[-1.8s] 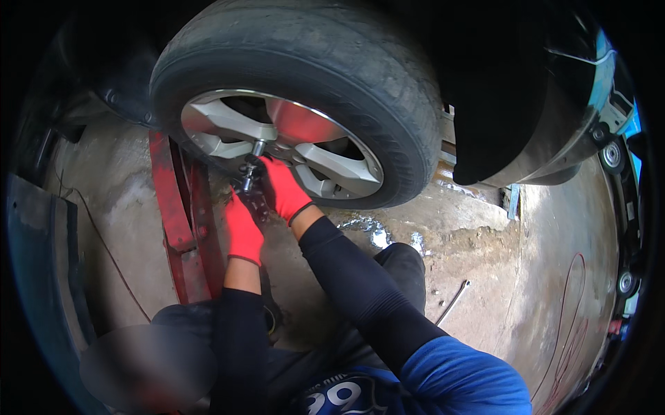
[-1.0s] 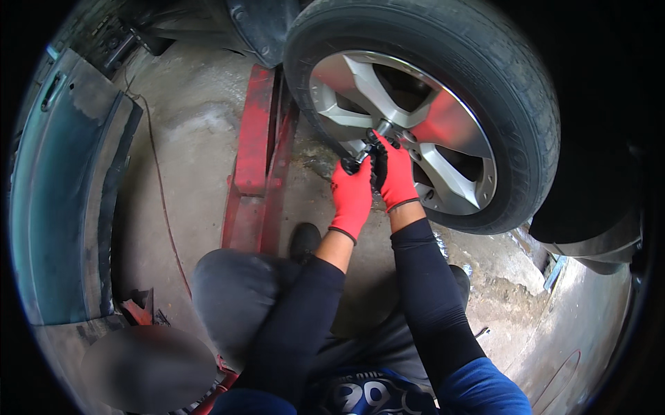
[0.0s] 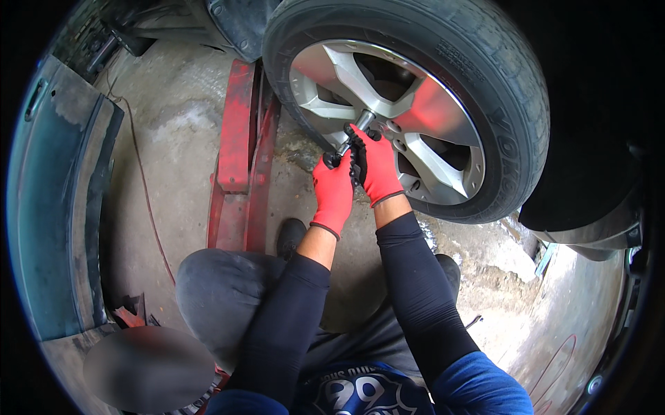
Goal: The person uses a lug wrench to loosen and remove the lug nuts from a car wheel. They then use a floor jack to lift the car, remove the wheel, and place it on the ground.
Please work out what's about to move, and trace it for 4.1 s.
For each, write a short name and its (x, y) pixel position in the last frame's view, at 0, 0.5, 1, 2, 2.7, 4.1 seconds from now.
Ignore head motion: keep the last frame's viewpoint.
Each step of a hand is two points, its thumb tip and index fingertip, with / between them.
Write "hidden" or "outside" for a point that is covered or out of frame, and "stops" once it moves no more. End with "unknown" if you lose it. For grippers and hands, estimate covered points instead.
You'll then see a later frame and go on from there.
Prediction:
chrome socket with short extension: (354, 133) (356, 131) (360, 137) (484, 279) hidden hidden
left hand: (337, 146)/(348, 164) (328, 143)/(348, 153) (337, 149)/(349, 152) (402, 246)/(403, 248) (372, 199)/(366, 208) (278, 49)/(306, 74)
right hand: (358, 128)/(354, 131) (370, 129)/(357, 130) (359, 127)/(355, 128) (478, 292)/(480, 288) (489, 300)/(485, 301) (454, 144)/(445, 130)

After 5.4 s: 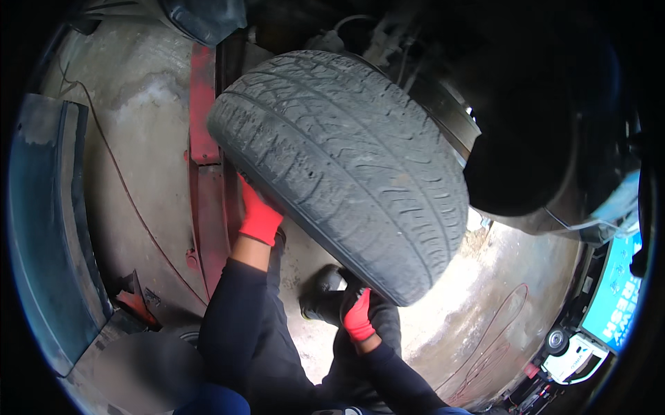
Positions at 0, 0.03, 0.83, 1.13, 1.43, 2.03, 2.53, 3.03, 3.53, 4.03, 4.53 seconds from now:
car wheel with silver alloy rim: (341, 174) (337, 177) (328, 244) (303, 243) (276, 244) (271, 253) (282, 245) (337, 250) (335, 239) (379, 267) (456, 246)
long chrome wrench handle: (430, 280) (430, 280) (430, 280) (430, 280) (430, 280) (412, 261) (392, 282) (401, 296) stops
left hand: (242, 165)/(270, 146) (242, 168)/(272, 147) (249, 244)/(227, 226) (198, 220)/(181, 195) (169, 201)/(171, 182) (171, 222)/(173, 202) (168, 201)/(179, 185) (258, 187)/(231, 159) (195, 264)/(189, 251) (384, 351)/(381, 341) (407, 284)/(402, 257)
right hand: (339, 289)/(347, 273) (338, 298)/(344, 282) (359, 349)/(400, 320) (406, 310)/(402, 311) (386, 279)/(391, 281) (391, 269)/(395, 264) (378, 283)/(384, 276) (358, 344)/(387, 325) (394, 317)/(418, 294) (448, 324)/(463, 308) (463, 336)/(490, 327)

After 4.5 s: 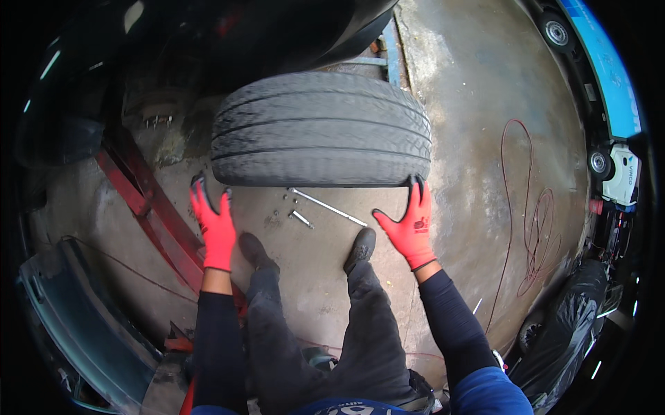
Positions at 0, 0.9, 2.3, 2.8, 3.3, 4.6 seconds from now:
car wheel with silver alloy rim: (321, 131) (455, 163) (454, 138) (459, 143) (457, 140) (451, 144)
left hand: (226, 194)/(202, 178) (413, 195)/(401, 149) (424, 126)/(401, 100) (283, 280)/(267, 270) (296, 282)/(276, 276) (277, 297)/(281, 289)
right hand: (379, 212)/(412, 182) (432, 246)/(461, 242) (507, 136)/(509, 135) (437, 195)/(449, 190) (438, 180)/(447, 174) (467, 167)/(471, 169)

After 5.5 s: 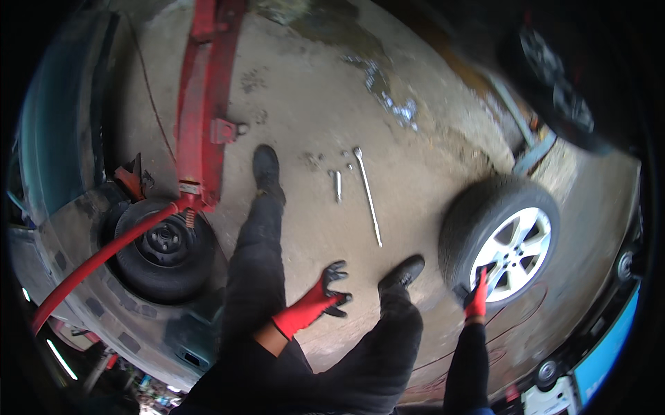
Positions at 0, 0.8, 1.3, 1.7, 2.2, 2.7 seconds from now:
car wheel with silver alloy rim: (500, 244) (521, 229) stops
left hand: (347, 295)/(342, 264) (177, 65)/(189, 65) outside outside outside (207, 17)/(210, 22)
right hand: (485, 270)/(484, 270) (347, 26)/(365, 23) outside outside outside (376, 97)/(411, 117)

